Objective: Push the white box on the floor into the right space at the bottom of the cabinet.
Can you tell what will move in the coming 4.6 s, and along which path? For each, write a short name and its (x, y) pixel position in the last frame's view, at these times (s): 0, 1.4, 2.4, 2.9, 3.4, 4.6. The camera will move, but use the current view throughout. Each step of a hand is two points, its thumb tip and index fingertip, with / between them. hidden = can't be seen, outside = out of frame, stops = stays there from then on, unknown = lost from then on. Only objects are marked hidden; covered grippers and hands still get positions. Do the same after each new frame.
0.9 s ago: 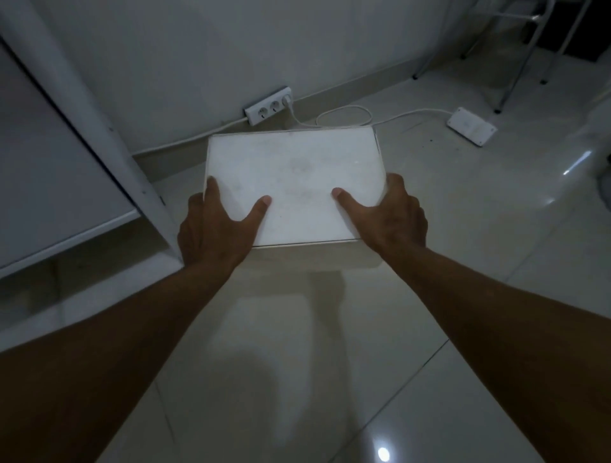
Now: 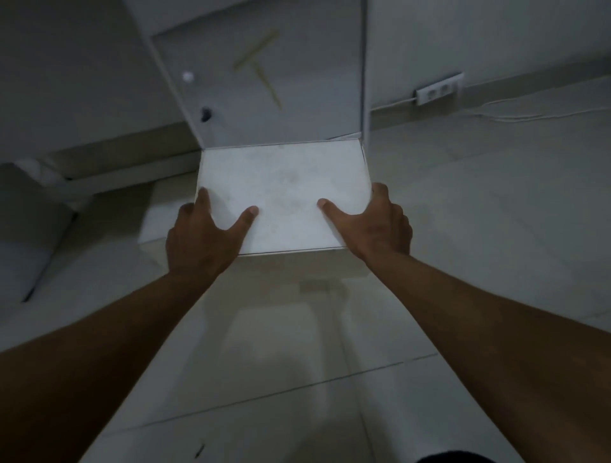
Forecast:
white rectangular box: (284, 203) (25, 298) (56, 313) (63, 307) (70, 295) (97, 236)
left hand: (254, 207)/(202, 190) outside (39, 358)/(54, 305) (36, 341)/(56, 299) (46, 318)/(57, 291) (109, 261)/(99, 240)
right hand: (323, 197)/(368, 188) (39, 291)/(100, 271) (69, 294)/(93, 262) (81, 288)/(107, 260) (81, 302)/(116, 278) (121, 261)/(151, 221)

